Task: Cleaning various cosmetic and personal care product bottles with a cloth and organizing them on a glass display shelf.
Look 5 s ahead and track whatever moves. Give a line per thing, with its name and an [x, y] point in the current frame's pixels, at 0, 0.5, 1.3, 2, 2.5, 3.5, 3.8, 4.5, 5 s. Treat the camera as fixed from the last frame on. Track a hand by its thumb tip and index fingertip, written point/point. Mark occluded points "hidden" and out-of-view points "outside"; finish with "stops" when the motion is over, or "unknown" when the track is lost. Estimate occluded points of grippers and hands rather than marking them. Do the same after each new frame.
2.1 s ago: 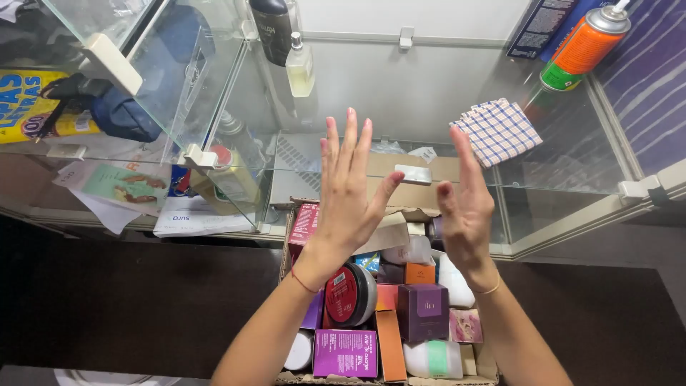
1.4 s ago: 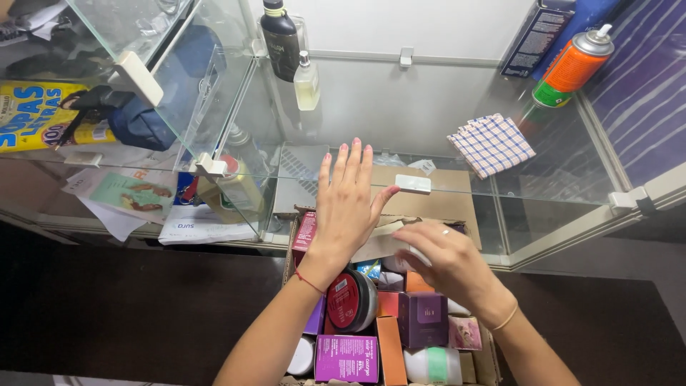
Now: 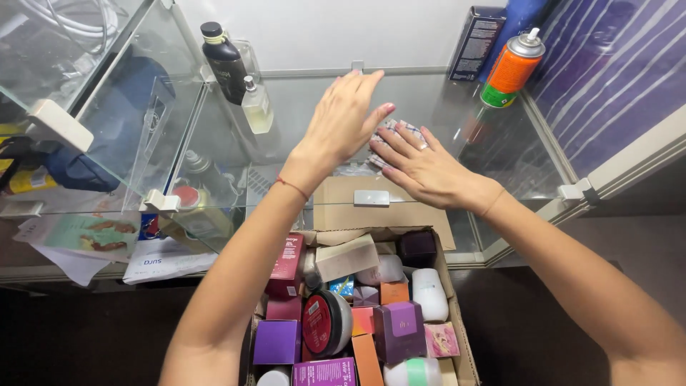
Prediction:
checkered cloth: [394, 142] [486, 123] [486, 123] [486, 123] [486, 123] [486, 123] [486, 123] [486, 123] [478, 122]
orange spray can: [511, 70] [511, 70] [464, 78] [356, 77] [344, 76] [330, 69] stops
dark navy product box: [475, 44] [475, 44] [475, 44] [475, 44] [471, 36] [371, 58] stops
blue pump bottle: [514, 24] [514, 24] [514, 24] [514, 24] [514, 24] [514, 24] [518, 21] [412, 37] [406, 43]
left hand: [390, 107]/[381, 74] [362, 103]/[359, 90] [361, 100]/[359, 84] [366, 108]/[338, 46] [355, 104]/[338, 72] [348, 89]/[320, 44] [345, 87]/[314, 41] [348, 90]/[317, 43] [351, 91]/[322, 45]
right hand: [385, 171]/[371, 141] [494, 106]/[524, 69] [443, 97]/[472, 66] [395, 50]/[404, 28] [458, 38]/outside [405, 45]/outside [502, 35]/outside [399, 57]/[420, 16] [456, 156]/[473, 123]

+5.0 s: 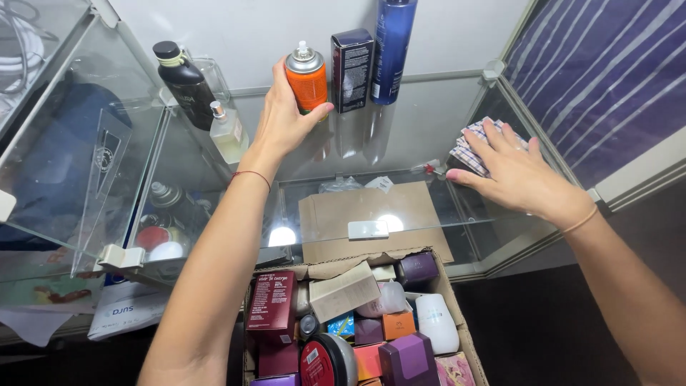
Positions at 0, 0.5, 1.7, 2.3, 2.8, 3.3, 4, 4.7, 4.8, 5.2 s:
checkered cloth: [486, 146] [469, 92] [522, 158] [452, 171] [485, 106] [435, 87] [358, 184] [480, 146] [487, 141] [462, 86]
right hand: [451, 172]/[465, 133] [448, 97]/[478, 79] [548, 185]/[523, 147] [460, 218]/[438, 178] [477, 114]/[490, 111] [418, 91]/[440, 74] [360, 204]/[341, 221] [490, 170]/[483, 135] [478, 169]/[476, 136] [433, 102]/[449, 78]

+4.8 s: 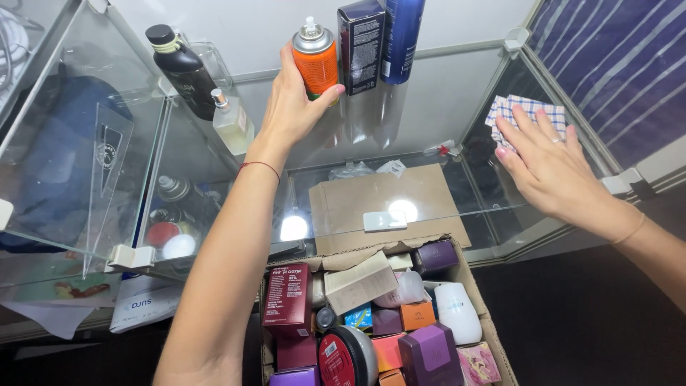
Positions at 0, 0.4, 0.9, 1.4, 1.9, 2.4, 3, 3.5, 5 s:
checkered cloth: [523, 122] [489, 59] [469, 95] [529, 129] [438, 185] [542, 113] [490, 60] [439, 66] [520, 142]
right hand: [502, 150]/[499, 114] [450, 79]/[467, 50] [455, 135]/[447, 95] [472, 176]/[513, 120] [435, 297]/[419, 194] [498, 151]/[524, 108] [430, 83]/[468, 54] [411, 112]/[412, 79] [476, 211]/[502, 146]

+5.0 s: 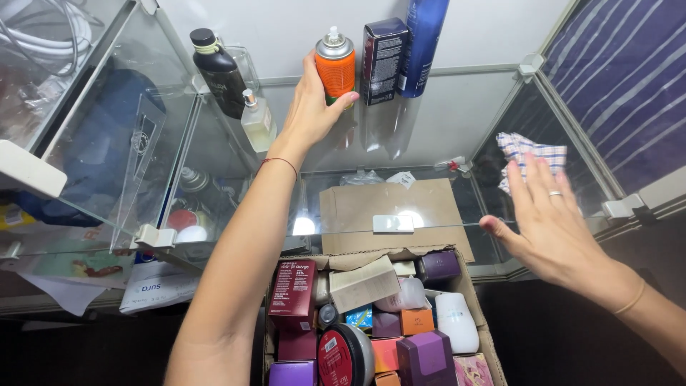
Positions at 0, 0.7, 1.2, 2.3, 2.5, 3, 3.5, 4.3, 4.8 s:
checkered cloth: [531, 159] [587, 192] [503, 154] [433, 116] [432, 120] [451, 86] [404, 102] [477, 39] [478, 42]
blue pump bottle: [422, 43] [422, 43] [422, 43] [423, 34] [418, 41] [413, 75] [403, 65] [427, 99] [425, 98]
left hand: [356, 94]/[324, 51] [351, 92]/[318, 51] [375, 78]/[321, 21] [435, 73]/[405, 54] [430, 89]/[405, 72] [415, 90]/[412, 90] [381, 58]/[414, 93] [436, 137]/[429, 110] [429, 135]/[430, 103]
right hand: [484, 221]/[513, 162] [562, 238]/[567, 195] [536, 150]/[506, 138] [433, 132]/[424, 123] [431, 124]/[429, 122] [458, 94]/[462, 85] [402, 148]/[373, 140] [470, 73]/[454, 52] [498, 59]/[472, 58]

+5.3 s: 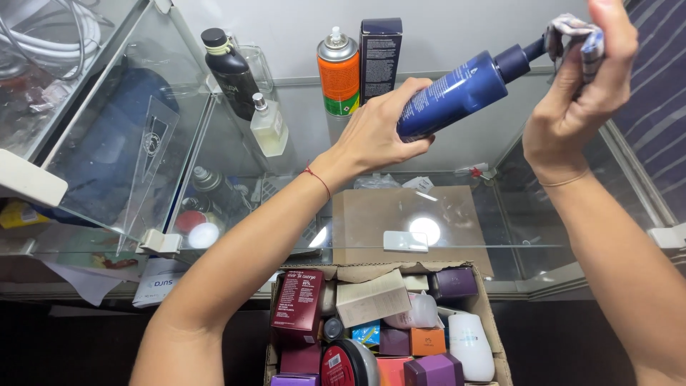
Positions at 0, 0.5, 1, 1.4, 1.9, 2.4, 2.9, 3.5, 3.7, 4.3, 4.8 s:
checkered cloth: [577, 45] [553, 61] [554, 57] [554, 68] [515, 55] [520, 58] [509, 58] [500, 67] [500, 76] [509, 71] [405, 134]
blue pump bottle: [454, 96] [453, 97] [451, 94] [440, 80] [444, 90] [444, 100] [438, 97] [426, 113] [428, 109] [423, 107] [407, 89]
left hand: [429, 143]/[433, 90] [433, 143]/[430, 90] [436, 141]/[434, 92] [436, 130]/[413, 88] [443, 135]/[428, 91] [445, 126]/[441, 83] [441, 131]/[440, 95] [443, 129]/[431, 96] [434, 111]/[446, 94] [410, 70]/[453, 99] [392, 54]/[427, 97]
right hand: [584, 47]/[596, 5] [538, 36]/[549, 30] [544, 37]/[560, 35] [555, 48]/[558, 49] [512, 73]/[481, 61] [524, 76]/[495, 57] [518, 76]/[491, 70] [505, 75]/[485, 71] [508, 70]/[488, 68] [518, 64]/[514, 47] [383, 187]/[362, 179]

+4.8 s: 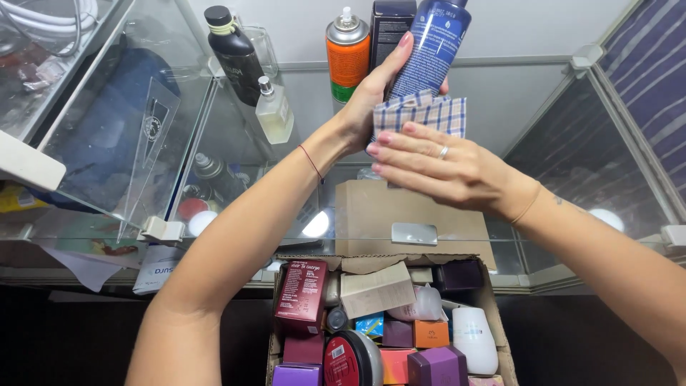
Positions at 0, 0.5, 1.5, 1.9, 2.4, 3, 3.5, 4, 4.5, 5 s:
checkered cloth: [420, 120] [433, 107] [402, 133] [450, 82] [443, 82] [433, 96] [450, 59] [454, 63] [470, 68] [450, 125]
blue pump bottle: [423, 73] [434, 74] [413, 58] [429, 77] [429, 71] [442, 59] [435, 78] [438, 84] [440, 62] [457, 65]
left hand: [409, 34]/[443, 82] [427, 49]/[447, 76] [387, 18]/[454, 49] [426, 57]/[457, 62] [412, 36]/[454, 59] [432, 47]/[449, 78] [433, 50]/[470, 47] [426, 48]/[467, 38] [449, 74]/[453, 38] [469, 110]/[450, 40]
right hand: [394, 176]/[374, 167] [414, 159]/[389, 151] [400, 185]/[371, 177] [453, 120]/[416, 107] [439, 137]/[407, 113] [409, 179]/[395, 124] [415, 187]/[441, 69] [434, 175]/[432, 67] [451, 113]/[480, 38] [446, 95]/[436, 100]

